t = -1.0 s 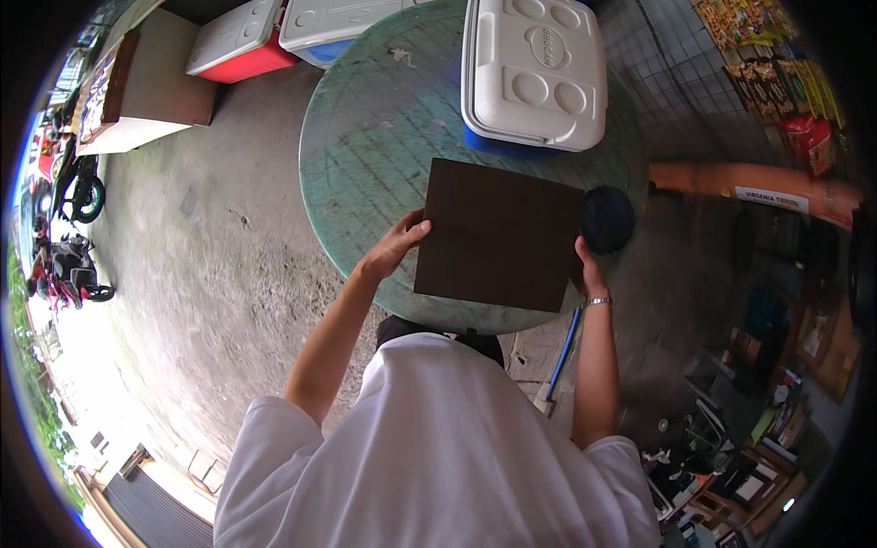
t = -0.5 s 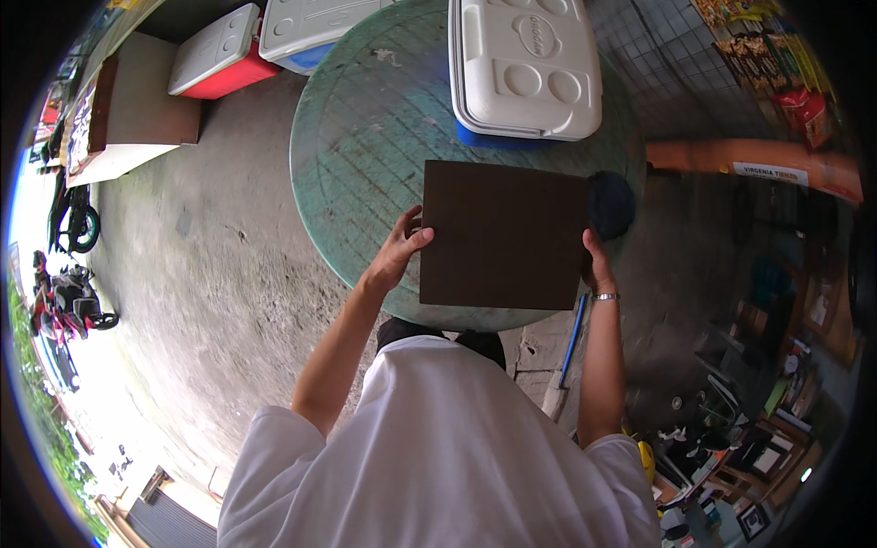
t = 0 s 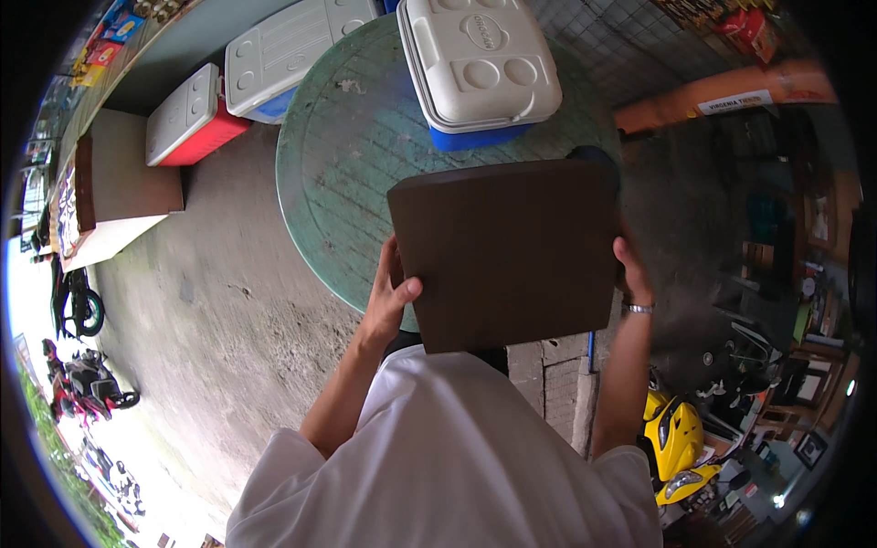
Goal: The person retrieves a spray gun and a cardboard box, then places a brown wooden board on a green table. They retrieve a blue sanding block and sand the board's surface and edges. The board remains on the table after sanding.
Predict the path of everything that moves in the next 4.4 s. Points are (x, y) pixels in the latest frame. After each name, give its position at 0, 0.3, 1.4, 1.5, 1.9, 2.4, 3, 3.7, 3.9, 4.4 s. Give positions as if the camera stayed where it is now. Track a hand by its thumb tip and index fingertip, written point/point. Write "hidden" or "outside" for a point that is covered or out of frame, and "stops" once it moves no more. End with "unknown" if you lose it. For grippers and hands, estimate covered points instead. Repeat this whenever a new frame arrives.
dark brown wooden board: (510, 255) (481, 371) (524, 333) (534, 296) (519, 253) (519, 246) (512, 240) (509, 238) (509, 239) (527, 234)
left hand: (416, 287)/(406, 229) (378, 376)/(376, 286) (654, 283)/(633, 242) (653, 263)/(639, 228) (602, 227)/(608, 221) (585, 227)/(586, 230) (573, 225)/(570, 230) (567, 228)/(565, 229) (574, 233)/(568, 228) (501, 190)/(512, 195)
right hand: (617, 240)/(604, 201) (618, 366)/(616, 281) (449, 436)/(477, 392) (443, 393)/(474, 358) (427, 313)/(448, 317) (431, 280)/(438, 299) (432, 271)/(434, 292) (430, 266)/(434, 286) (426, 268)/(433, 283) (493, 388)/(497, 386)

